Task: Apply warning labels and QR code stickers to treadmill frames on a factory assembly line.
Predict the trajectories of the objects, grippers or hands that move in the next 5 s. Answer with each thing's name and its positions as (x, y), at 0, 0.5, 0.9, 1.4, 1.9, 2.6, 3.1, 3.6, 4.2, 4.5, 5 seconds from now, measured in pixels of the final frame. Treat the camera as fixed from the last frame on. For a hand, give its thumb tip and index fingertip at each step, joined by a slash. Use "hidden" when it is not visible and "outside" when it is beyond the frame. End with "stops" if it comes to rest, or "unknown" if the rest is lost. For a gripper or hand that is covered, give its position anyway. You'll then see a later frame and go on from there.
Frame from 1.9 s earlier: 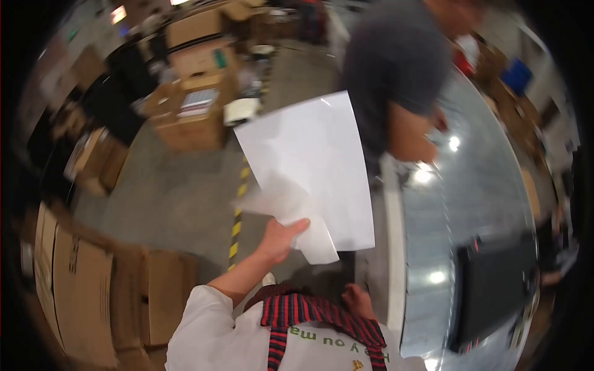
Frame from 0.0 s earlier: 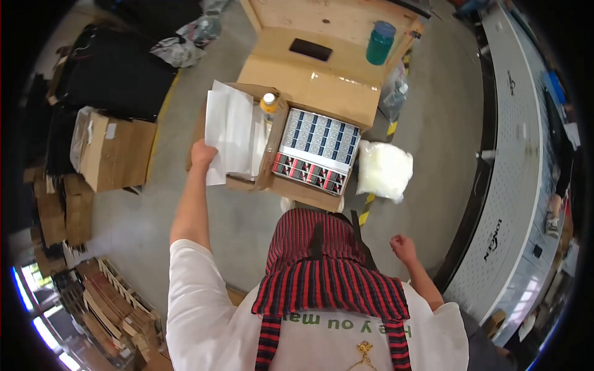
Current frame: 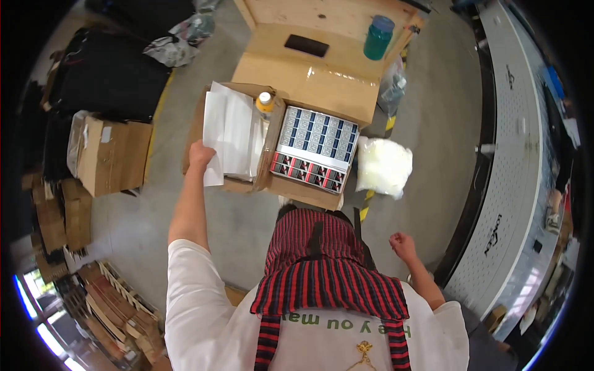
white backing sheets: (226, 131) (238, 144) (243, 136) (243, 136) (243, 136) (243, 136) (243, 136) (243, 136) hidden hidden hidden
strip of red and black warning labels: (307, 173) (307, 173) (307, 173) (307, 171) (304, 209) (304, 211) (305, 206) (310, 229) (349, 337) (370, 359) outside
sheet of blue QR code stickers: (318, 137) (318, 137) (318, 137) (318, 137) (318, 137) (319, 141) (324, 130) (349, 214) (378, 349) (376, 369) outside
left hand: (212, 152)/(209, 144) (223, 158)/(215, 145) (252, 187)/(250, 169) (298, 207)/(294, 199) (297, 205)/(303, 209) (296, 208)/(303, 211) (299, 204)/(301, 204) (336, 203)/(344, 202) (376, 338)/(378, 337) (382, 361)/(381, 363) outside
right hand: (392, 239)/(393, 240) (328, 193)/(329, 179) (331, 194)/(330, 187) (326, 187)/(328, 187) (340, 167)/(339, 151) (343, 169)/(345, 168) (336, 148)/(343, 146) (325, 244)/(335, 236) (356, 356)/(358, 356) outside outside

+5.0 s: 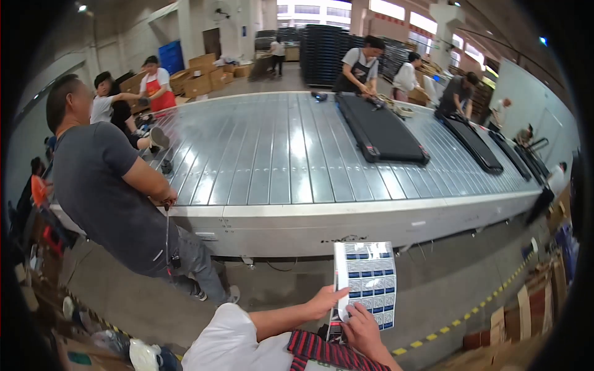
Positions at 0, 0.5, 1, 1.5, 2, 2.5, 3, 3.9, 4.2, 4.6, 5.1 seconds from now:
strip of red and black warning labels: (336, 320) (322, 258) (286, 228) (291, 210) (341, 179) (334, 172) (351, 156) (357, 160) (375, 169) (368, 163) (363, 151)
sheet of blue QR code stickers: (366, 283) (338, 224) (309, 205) (321, 203) (372, 186) (367, 170) (373, 146) (372, 145) (384, 156) (375, 151) (355, 139)
left hand: (347, 291)/(352, 291) (323, 239)/(324, 238) (297, 224)/(296, 218) (303, 208)/(304, 206) (356, 188)/(354, 187) (331, 168)/(336, 180) (348, 151)/(343, 149) (357, 153)/(351, 152) (374, 168)/(368, 164) (368, 162)/(362, 159) (351, 151)/(341, 144)
right hand: (344, 326)/(350, 322) (376, 233)/(382, 219) (343, 217)/(341, 215) (350, 222)/(347, 220) (392, 210)/(390, 205) (388, 183)/(387, 184) (388, 167)/(383, 165) (405, 171)/(401, 170) (380, 160)/(376, 155) (371, 156)/(368, 150) (363, 146)/(360, 147)

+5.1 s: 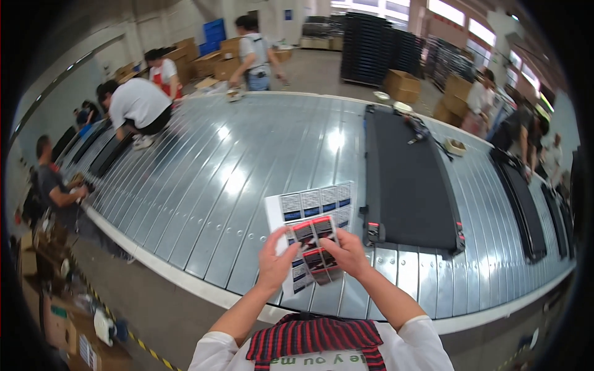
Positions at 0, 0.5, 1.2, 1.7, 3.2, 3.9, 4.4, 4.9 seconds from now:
strip of red and black warning labels: (318, 249) (329, 243) (317, 250) (305, 247) (272, 271) (259, 248) (244, 237) (247, 247)
sheet of blue QR code stickers: (311, 227) (311, 220) (302, 232) (294, 234) (260, 247) (250, 234) (235, 231) (246, 235)
single red and black warning label: hidden hidden hidden hidden hidden (252, 228) (259, 215) (217, 238)
left hand: (297, 247)/(287, 229) (297, 220)/(292, 203) (286, 230)/(289, 217) (284, 230)/(287, 218) (266, 243)/(267, 233) (243, 229)/(247, 224) (230, 220)/(235, 219) (244, 232)/(248, 229)
right hand: (321, 242)/(318, 239) (331, 234)/(328, 230) (321, 240)/(319, 238) (314, 228)/(320, 223) (275, 242)/(276, 242) (256, 227)/(254, 229) (272, 216)/(270, 217) (232, 234)/(227, 228)

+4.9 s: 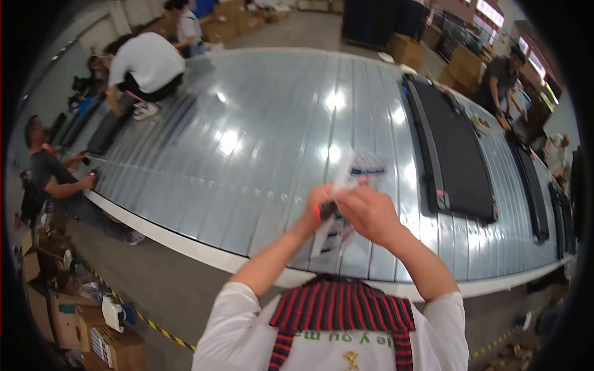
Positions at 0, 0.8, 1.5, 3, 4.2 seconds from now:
strip of red and black warning labels: (347, 218) (417, 245) (445, 249) (400, 199) (400, 199)
sheet of blue QR code stickers: (345, 204) (439, 235) (445, 243) (422, 214) (421, 215)
single red and black warning label: (326, 211) (459, 183) (464, 203) (440, 186) (437, 187)
left hand: (346, 200)/(346, 196) (412, 233)/(405, 230) (448, 227)/(443, 223) (420, 208)/(423, 207) (422, 206)/(425, 205)
right hand: (346, 204)/(343, 197) (451, 221)/(458, 190) (459, 235)/(462, 209) (441, 188)/(441, 190) (438, 189)/(438, 192)

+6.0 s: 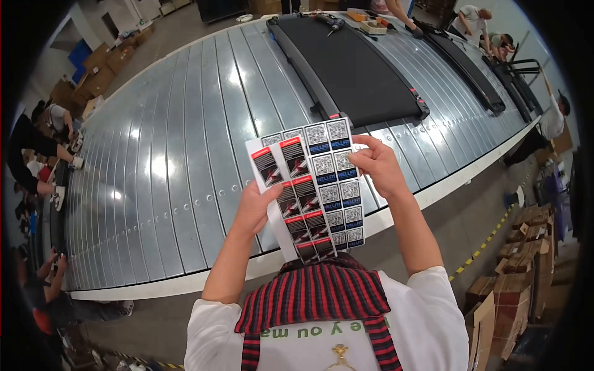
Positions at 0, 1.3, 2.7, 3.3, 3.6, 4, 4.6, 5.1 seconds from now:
strip of red and black warning labels: (295, 201) (322, 185) (300, 204) (315, 203) (303, 209) (287, 201) (288, 208) (346, 199)
sheet of blue QR code stickers: (314, 188) (310, 173) (273, 189) (286, 191) (280, 202) (271, 188) (265, 196) (312, 186)
left hand: (280, 187)/(283, 174) (289, 145)/(299, 146) (274, 169)/(275, 164) (283, 159)/(284, 156) (275, 166)/(276, 163) (264, 159)/(268, 158) (253, 166)/(258, 166) (305, 167)/(303, 166)
right hand: (350, 157)/(349, 142) (336, 146)/(324, 137) (284, 184)/(277, 158) (295, 174)/(297, 153) (285, 182)/(285, 164) (275, 173)/(276, 154) (267, 190)/(264, 174) (318, 175)/(318, 156)

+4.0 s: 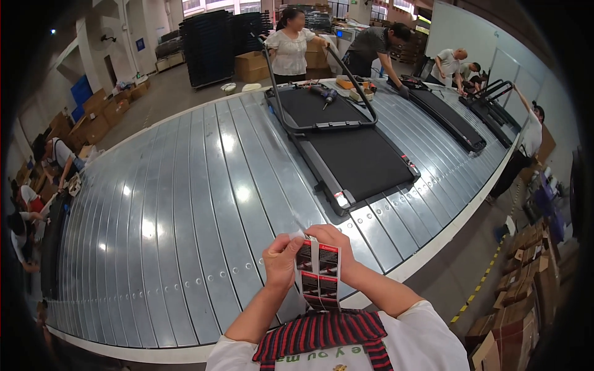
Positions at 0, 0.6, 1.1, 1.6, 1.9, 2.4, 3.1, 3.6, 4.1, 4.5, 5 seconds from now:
strip of red and black warning labels: (319, 275) (321, 280) (371, 267) (372, 253) (363, 241) (346, 277) (372, 250) (364, 260) (308, 231) (308, 226) (307, 226)
sheet of blue QR code stickers: (304, 264) (299, 271) (343, 260) (365, 229) (356, 233) (346, 255) (385, 246) (382, 255) (332, 238) (332, 233) (332, 232)
single QR code sticker: hidden hidden hidden (398, 183) (352, 245) (363, 227) (375, 206) (366, 185) (337, 191) stops
left hand: (297, 239)/(298, 237) (289, 245)/(290, 245) (338, 245)/(334, 244) (344, 225)/(340, 228) (348, 222)/(345, 227) (341, 240)/(335, 242) (380, 244)/(372, 238) (370, 244)/(368, 242) (339, 228)/(337, 229) (338, 221)/(337, 221) (338, 220)/(337, 220)
right hand: (307, 251)/(310, 234) (300, 266)/(298, 252) (347, 250)/(347, 234) (404, 191)/(400, 188) (375, 244)/(373, 240) (364, 264)/(363, 259) (390, 233)/(385, 207) (373, 183)/(372, 186) (343, 189)/(344, 191) stops

